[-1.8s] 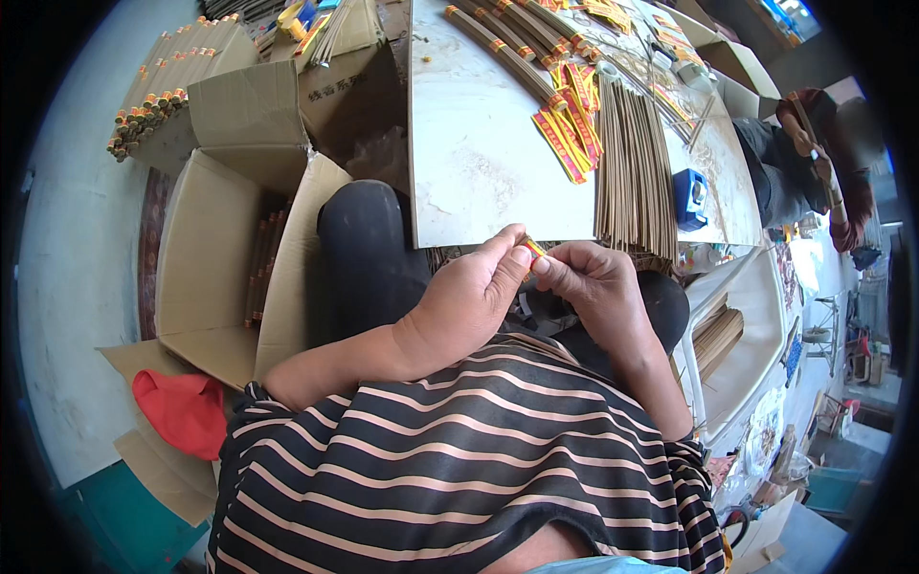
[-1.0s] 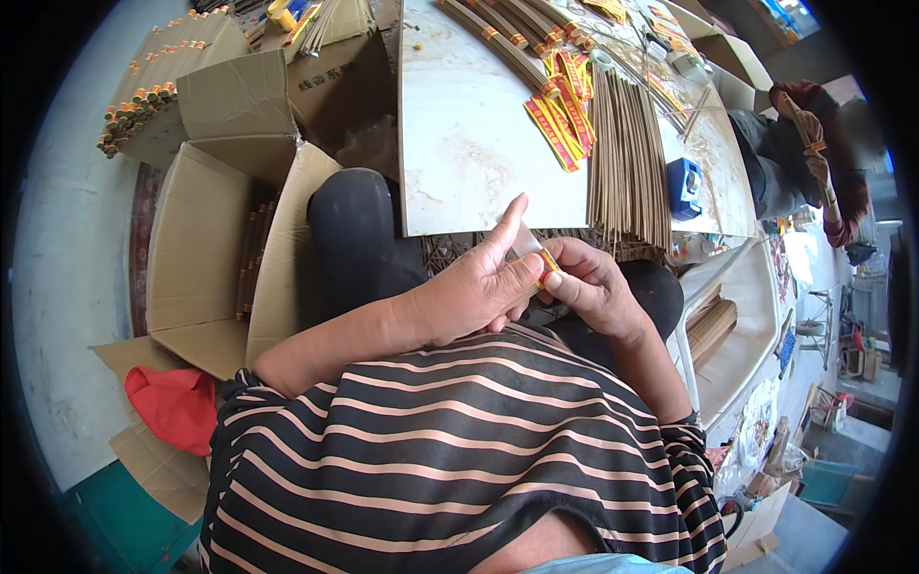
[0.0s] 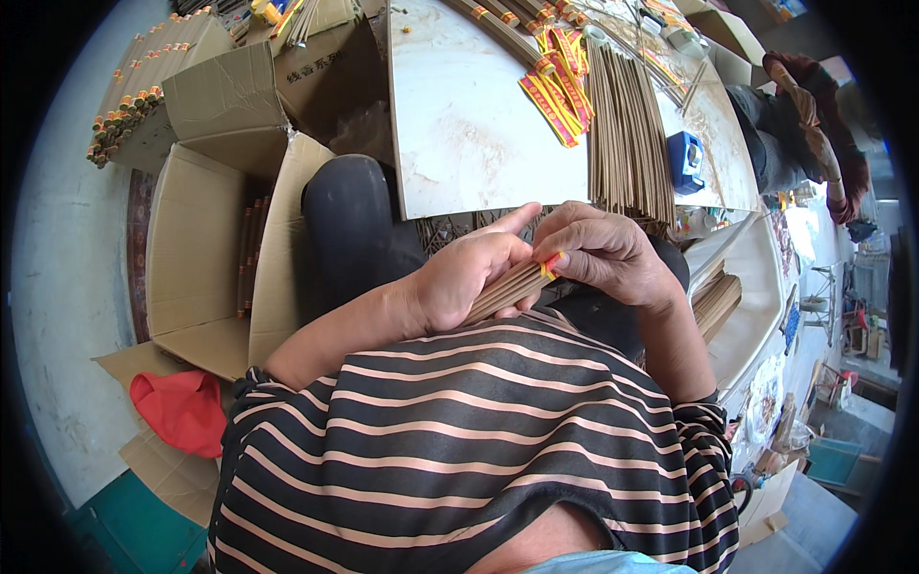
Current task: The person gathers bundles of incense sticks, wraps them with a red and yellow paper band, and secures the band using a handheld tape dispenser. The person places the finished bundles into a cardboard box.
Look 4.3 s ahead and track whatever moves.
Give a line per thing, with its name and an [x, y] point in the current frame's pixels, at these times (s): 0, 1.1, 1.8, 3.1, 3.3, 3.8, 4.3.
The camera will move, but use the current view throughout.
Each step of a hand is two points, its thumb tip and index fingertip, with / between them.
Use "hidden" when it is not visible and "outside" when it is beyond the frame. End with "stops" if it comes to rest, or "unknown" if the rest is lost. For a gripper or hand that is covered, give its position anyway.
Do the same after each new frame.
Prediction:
banded incense stick bundle: [505, 291] [495, 268] [498, 272] [612, 172] [614, 171] [616, 180] [617, 181]
red and yellow paper band: [550, 267] [524, 221] [540, 229] [701, 141] [695, 143] stops
left hand: [518, 244]/[537, 220] [519, 218]/[522, 222] [527, 202]/[550, 232] [703, 136]/[695, 147] [700, 137]/[691, 148] [697, 132]/[689, 146] [696, 131]/[689, 145]
right hand: [556, 268]/[543, 260] [533, 231]/[530, 245] [544, 244]/[540, 217] [686, 173]/[690, 181] [690, 175]/[692, 181] [689, 192]/[687, 196] [686, 194]/[684, 195]

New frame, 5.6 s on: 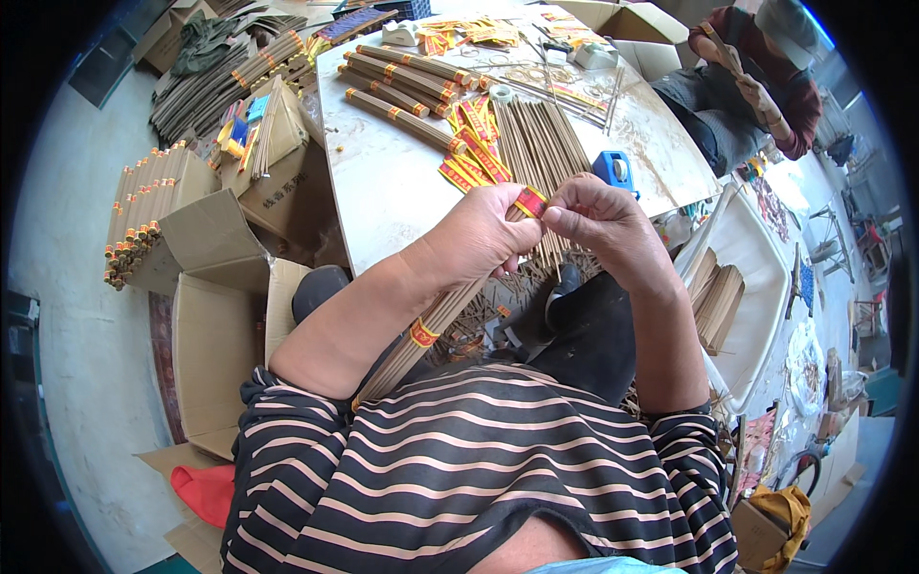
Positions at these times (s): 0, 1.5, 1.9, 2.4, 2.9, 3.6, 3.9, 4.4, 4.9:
banded incense stick bundle: [445, 309] [465, 308] [470, 302] [464, 300] [389, 219] [358, 168] [294, 188] [192, 270] [277, 320]
red and yellow paper band: [530, 204] [535, 219] [532, 223] [521, 220] [409, 80] [268, 85] [219, 128] [251, 249] [268, 292]
left hand: [544, 229]/[539, 226] [524, 199]/[541, 232] [516, 188]/[554, 205] [498, 181]/[548, 184] [352, 60]/[461, 74] [241, 114]/[288, 105] [294, 205]/[310, 174] [172, 253]/[193, 241] [287, 333]/[285, 335]
right hand: [546, 216]/[551, 222] [531, 231]/[556, 234] [536, 234]/[538, 221] [534, 227]/[524, 223] [524, 197]/[521, 207] [421, 260]/[439, 221] [377, 290]/[398, 279] [294, 327]/[312, 275] [395, 266]/[411, 260]

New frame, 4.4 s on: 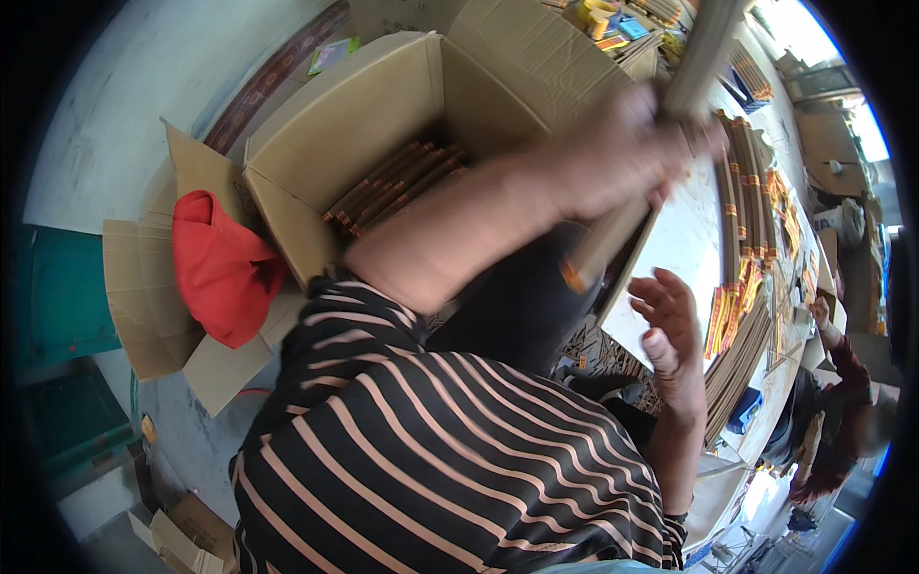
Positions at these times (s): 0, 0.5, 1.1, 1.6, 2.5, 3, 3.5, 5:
banded incense stick bundle: [661, 151] [450, 165] [415, 192] hidden hidden hidden hidden hidden
red and yellow paper band: [569, 128] [473, 138] hidden hidden hidden hidden hidden hidden
bunch of loose incense sticks: hidden hidden hidden hidden [741, 350] [738, 368] stops
left hand: [710, 141]/[687, 138] [446, 185]/[438, 182] [413, 206]/[411, 190] [395, 195]/[396, 194] [487, 90]/[489, 84] [610, 156]/[611, 152] [737, 333]/[723, 332] [712, 308]/[716, 312]
right hand: [649, 330]/[654, 277] [671, 335]/[668, 334] [677, 356]/[673, 357] [705, 384]/[701, 384] [715, 383]/[716, 381] [716, 376]/[715, 379] [722, 377]/[724, 377] [721, 386]/[721, 385]

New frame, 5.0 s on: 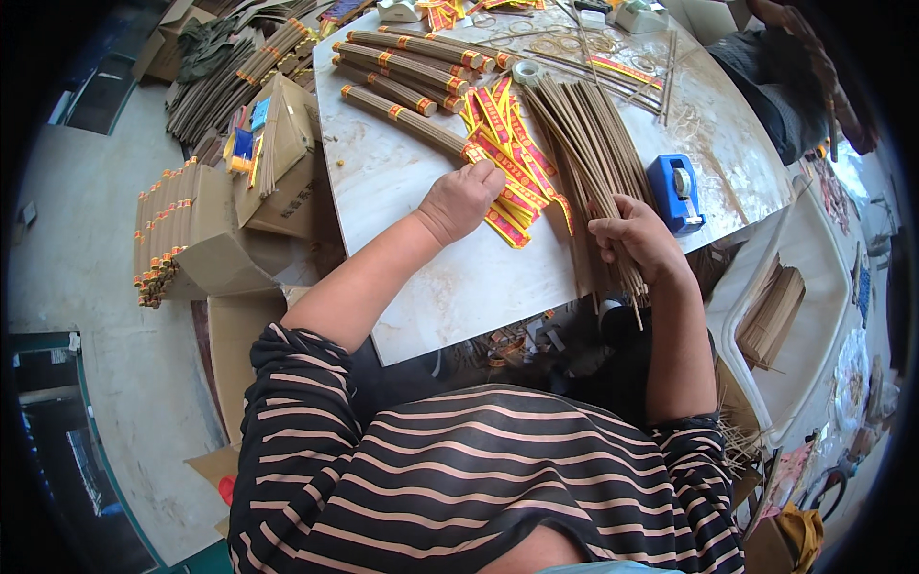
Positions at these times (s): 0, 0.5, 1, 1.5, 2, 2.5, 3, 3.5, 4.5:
bunch of loose incense sticks: [592, 179] [593, 182] [591, 182] [591, 180] [588, 170] [526, 182] [458, 245] [420, 254] [446, 256]
left hand: [487, 190]/[491, 187] [484, 204]/[494, 195] [483, 205]/[497, 188] [490, 188]/[500, 176] [476, 185]/[458, 137] [524, 134]/[536, 136] [443, 180]/[446, 198] [408, 201]/[413, 212] [415, 191]/[441, 183]
right hand: [591, 226]/[597, 221] [595, 225]/[595, 217] [598, 223]/[596, 211] [598, 225]/[597, 213] [596, 224]/[596, 210] [561, 267]/[554, 251] [616, 214]/[644, 203] [651, 200]/[667, 195] [472, 274]/[491, 287]

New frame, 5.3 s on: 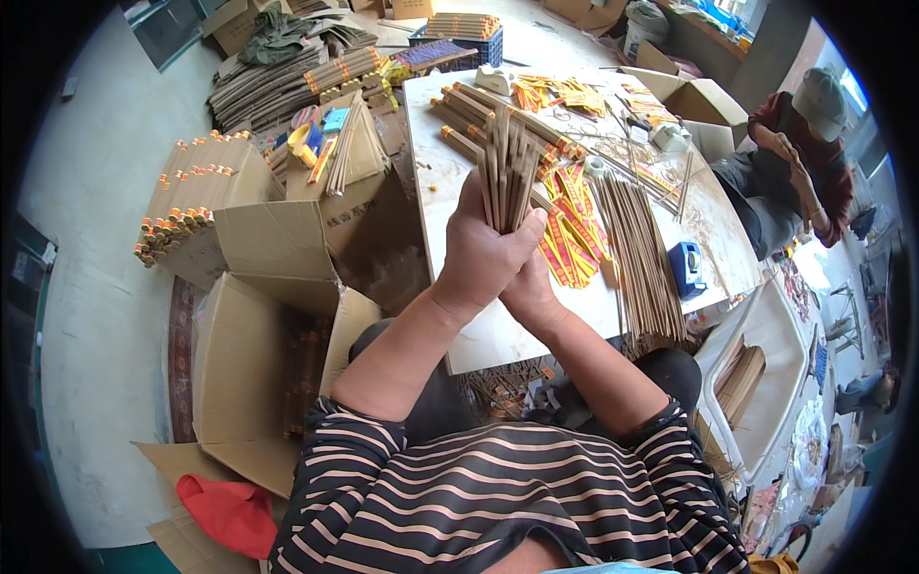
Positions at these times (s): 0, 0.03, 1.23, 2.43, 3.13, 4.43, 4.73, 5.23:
bunch of loose incense sticks: [507, 194] [505, 194] [457, 236] [500, 364] [463, 343] [492, 324] [487, 282] [507, 245]
left hand: [536, 216]/[515, 169] [535, 214]/[514, 171] [464, 178]/[451, 155] [492, 273]/[490, 288] [456, 266]/[452, 283] [493, 256]/[488, 274] [535, 262]/[518, 270] [553, 269]/[541, 271]
right hand: [472, 257]/[499, 199] [472, 257]/[497, 200] [457, 303]/[465, 300] [502, 429]/[503, 421] [475, 407]/[483, 397] [509, 389]/[516, 383] [501, 369]/[504, 355] [487, 319]/[489, 313]

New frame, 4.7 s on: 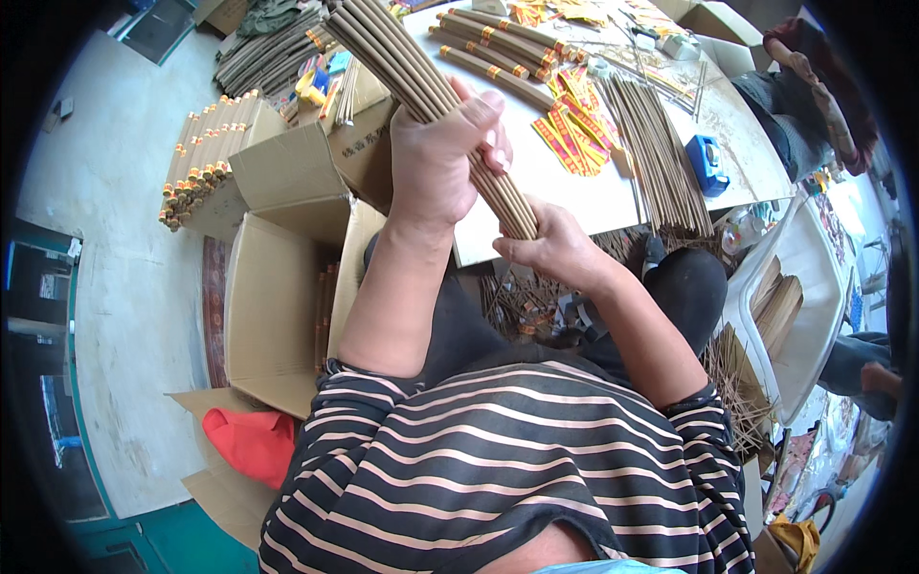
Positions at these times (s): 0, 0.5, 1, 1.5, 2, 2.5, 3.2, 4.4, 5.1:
bunch of loose incense sticks: [462, 143] [491, 121] [457, 139] [446, 133] [481, 117] [457, 172] [467, 185] [464, 174] [461, 191]
left hand: [493, 102]/[478, 113] [534, 131]/[520, 131] [487, 103]/[470, 113] [489, 105]/[470, 115] [521, 135]/[505, 138] [456, 109]/[451, 125] [472, 124]/[461, 145] [473, 132]/[462, 144] [458, 143]/[452, 158]
right hand: [498, 246]/[503, 233] [486, 203]/[489, 199] [476, 230]/[488, 223] [478, 229]/[488, 215] [483, 207]/[488, 202] [491, 255]/[504, 254] [503, 286]/[516, 281] [500, 260]/[515, 257] [481, 265]/[495, 266]

